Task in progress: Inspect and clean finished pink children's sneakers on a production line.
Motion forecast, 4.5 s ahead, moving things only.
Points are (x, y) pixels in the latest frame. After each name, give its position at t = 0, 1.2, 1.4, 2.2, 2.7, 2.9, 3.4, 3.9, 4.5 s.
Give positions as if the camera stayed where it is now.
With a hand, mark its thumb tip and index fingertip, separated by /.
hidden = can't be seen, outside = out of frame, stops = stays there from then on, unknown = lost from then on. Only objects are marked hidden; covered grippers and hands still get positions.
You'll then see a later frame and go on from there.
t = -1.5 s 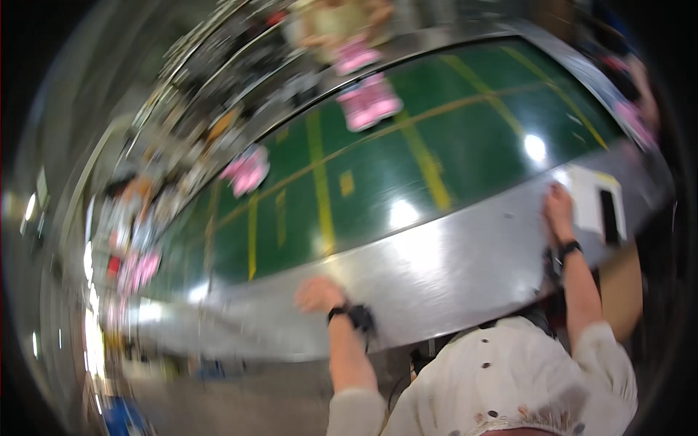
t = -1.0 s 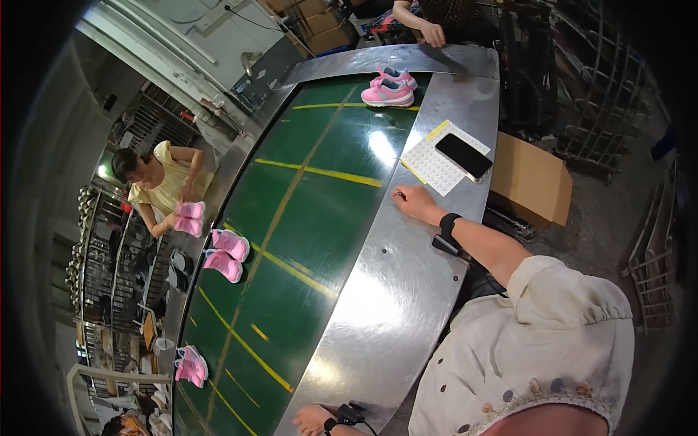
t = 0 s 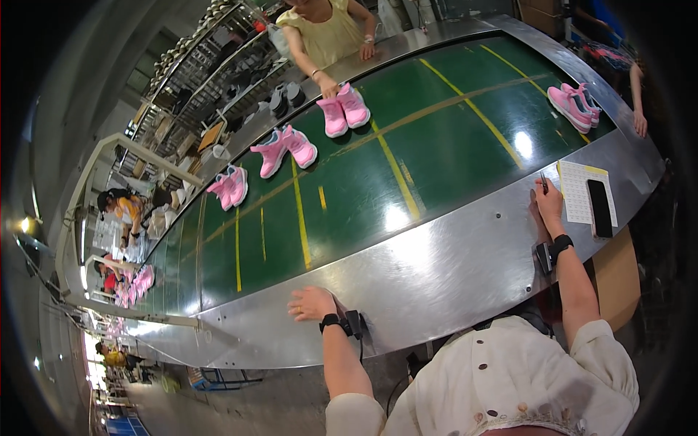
pink children's sneaker: (568, 110) (568, 110) (568, 110) (562, 111) (545, 118) (516, 157) (480, 240) (477, 245) (485, 239)
pink children's sneaker: (581, 104) (581, 104) (581, 104) (576, 99) (562, 114) (528, 138) (506, 210) (499, 211) (500, 209)
black thread snips: (544, 184) hidden hidden hidden hidden hidden (501, 264) (502, 263) (528, 231)
left hand: (304, 289)/(293, 295) (315, 286)/(300, 291) (304, 292)/(295, 300) (301, 301)/(292, 306) (313, 294)/(306, 298) (367, 237)/(351, 232) (478, 242)/(473, 226) (448, 205)/(447, 214) (462, 191)/(458, 190)
right hand: (538, 183)/(537, 181) (543, 185)/(541, 183) (534, 175)/(531, 176) (579, 132)/(579, 118) (553, 130)/(557, 121) (528, 169)/(529, 152) (503, 275)/(499, 258) (509, 270)/(503, 258) (527, 241)/(527, 225)

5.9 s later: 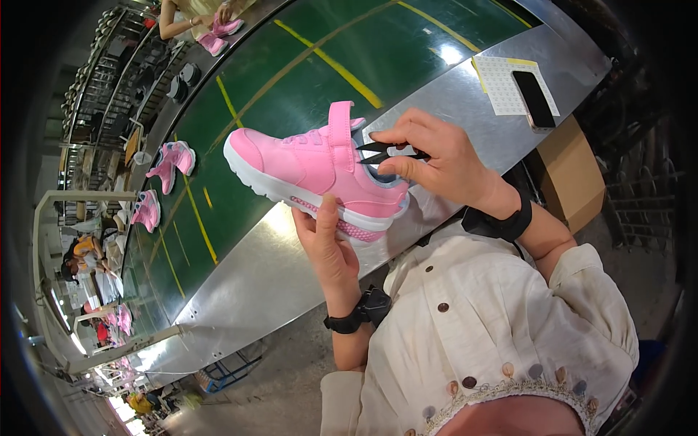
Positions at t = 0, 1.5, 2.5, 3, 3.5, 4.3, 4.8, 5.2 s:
pink children's sneaker: (384, 135) (384, 135) (384, 135) (384, 135) (384, 135) (366, 131) (359, 144) (362, 152)
pink children's sneaker: (316, 177) (329, 170) (376, 139) (423, 101) (407, 106) (414, 96) stops
black thread snips: (387, 153) (412, 118) (441, 100) (458, 81) (431, 132) (437, 139) (439, 153) (442, 141)
left hand: (327, 196)/(311, 180) (309, 196)/(354, 146) (355, 149)/(404, 123) (419, 103)/(436, 116) (362, 177)/(370, 179) (370, 162)/(357, 151) (329, 175)/(348, 148) (352, 167)/(384, 155)
right hand: (387, 171)/(382, 140) (416, 119)/(399, 115) (441, 108)/(435, 99) (464, 83)/(455, 92) (423, 144)/(423, 132) (432, 175)/(422, 156) (437, 182)/(417, 166) (435, 166)/(421, 163)

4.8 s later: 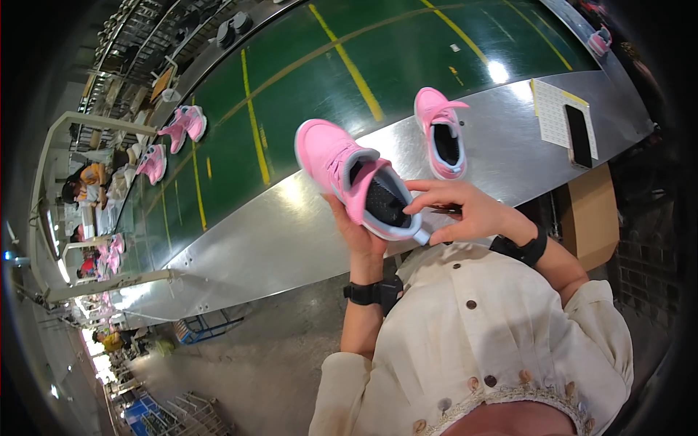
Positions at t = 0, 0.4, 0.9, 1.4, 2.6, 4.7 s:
pink children's sneaker: (358, 181) (359, 193) (377, 194) (380, 199) (330, 194) outside
pink children's sneaker: (441, 133) (441, 133) (441, 133) (441, 133) (447, 129) outside
black thread snips: (445, 207) (453, 194) (451, 138) (434, 148) (459, 126) (455, 38)
left hand: (325, 194)/(353, 166) (350, 193)/(390, 184) (366, 200)/(406, 197) (380, 198)/(418, 199) (300, 216)/(322, 193) (351, 157)/(338, 155)
right hand: (433, 237)/(416, 214) (436, 219)/(423, 211) (422, 150)/(414, 137) (407, 151)/(398, 137) (451, 133)/(447, 129) (440, 23)/(436, 27)

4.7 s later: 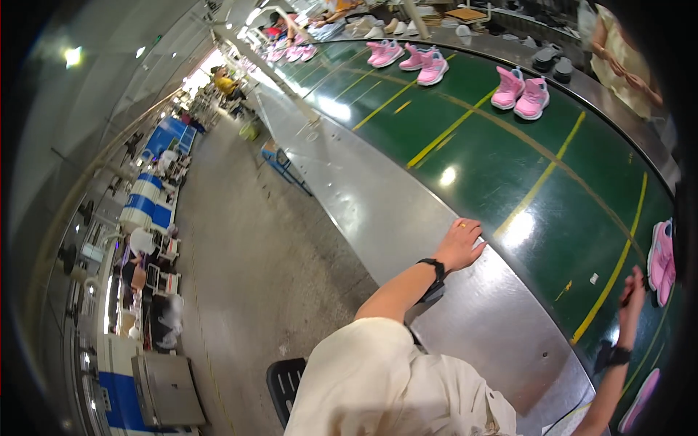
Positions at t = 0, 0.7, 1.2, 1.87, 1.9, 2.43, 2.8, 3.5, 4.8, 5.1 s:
pink children's sneaker: hidden hidden hidden hidden hidden hidden hidden (545, 344) (503, 387) (475, 400)
pink children's sneaker: hidden hidden hidden hidden hidden hidden hidden (577, 396) (575, 418) (575, 418)
black thread snips: (629, 294) (551, 340) (558, 340) (494, 238) (494, 239) (489, 240) (488, 240) hidden (545, 423) (537, 424)
left hand: (483, 242)/(482, 229) (507, 247)/(503, 237) (510, 248)/(507, 237) (499, 243)/(498, 235) (498, 243)/(498, 235) (493, 245)/(492, 235) (494, 246)/(493, 233) (551, 355)/(570, 324) (560, 332)/(555, 341) (555, 355)/(536, 375)
right hand: (638, 272)/(635, 269) (563, 330)/(559, 328) (562, 333)/(562, 331) (582, 349)/(579, 345) (593, 355)/(589, 351) unknown

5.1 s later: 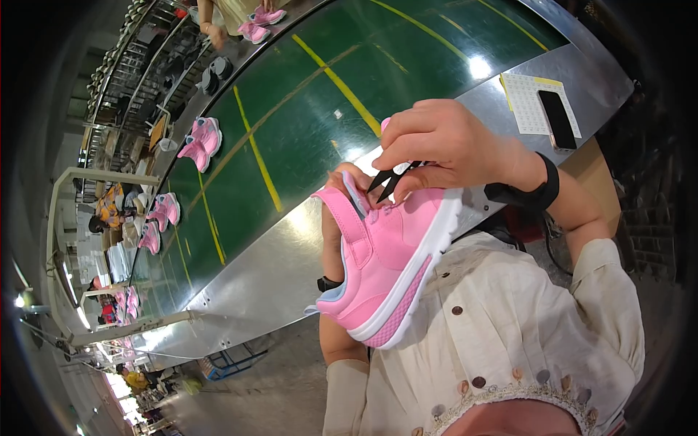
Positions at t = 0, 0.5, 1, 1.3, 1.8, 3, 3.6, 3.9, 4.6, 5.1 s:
pink children's sneaker: (387, 256) (407, 258) (408, 231) (373, 195) (385, 178) stops
pink children's sneaker: (387, 126) (387, 126) (387, 126) (387, 126) (420, 142) (446, 148) (453, 153) (464, 151) (447, 161) (446, 158)
black thread snips: (390, 179) (403, 187) (436, 143) (453, 112) (460, 112) hidden (466, 135) (475, 140) (468, 153) (489, 139)
left hand: (328, 174)/(355, 190) (358, 161)/(375, 178) (377, 153)/(392, 168) (354, 166)/(352, 164) (476, 166)/(463, 158) (475, 145)/(470, 138) (443, 133)/(437, 121) (437, 119)/(431, 119) (443, 129)/(434, 127) (356, 158)/(350, 155)
right hand: (402, 197)/(389, 160) (418, 197)/(404, 171) (433, 173)/(425, 149) (445, 129)/(440, 110) (452, 117)/(457, 122) (423, 98)/(419, 103) (461, 152)/(456, 129) (470, 161)/(464, 133) (462, 163)/(458, 145) (479, 150)/(478, 137)

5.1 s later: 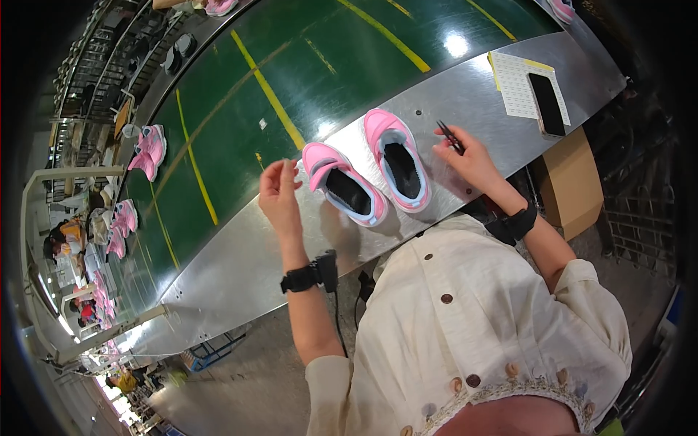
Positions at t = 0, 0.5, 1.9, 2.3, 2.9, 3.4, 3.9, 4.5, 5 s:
pink children's sneaker: (344, 184) (348, 191) (360, 142) (373, 128) (389, 119) (395, 108) (406, 128) (428, 44) outside
pink children's sneaker: (397, 159) (408, 145) (416, 115) (426, 109) (421, 104) (424, 102) (421, 126) (391, 47) outside
left hand: (289, 165)/(284, 160) (332, 199)/(337, 187) (342, 190)/(322, 161) (391, 175)/(331, 147) (415, 166)/(359, 134) (428, 163)/(367, 127) (381, 153)/(361, 139) (376, 63)/(375, 60) outside
right hand: (436, 151)/(437, 134) (430, 156)/(418, 145) (441, 140)/(431, 114) (442, 142)/(438, 107) (445, 144)/(435, 117) (446, 141)/(435, 113) (441, 129)/(435, 121) (508, 40)/(510, 35) (526, 26)/(525, 18)

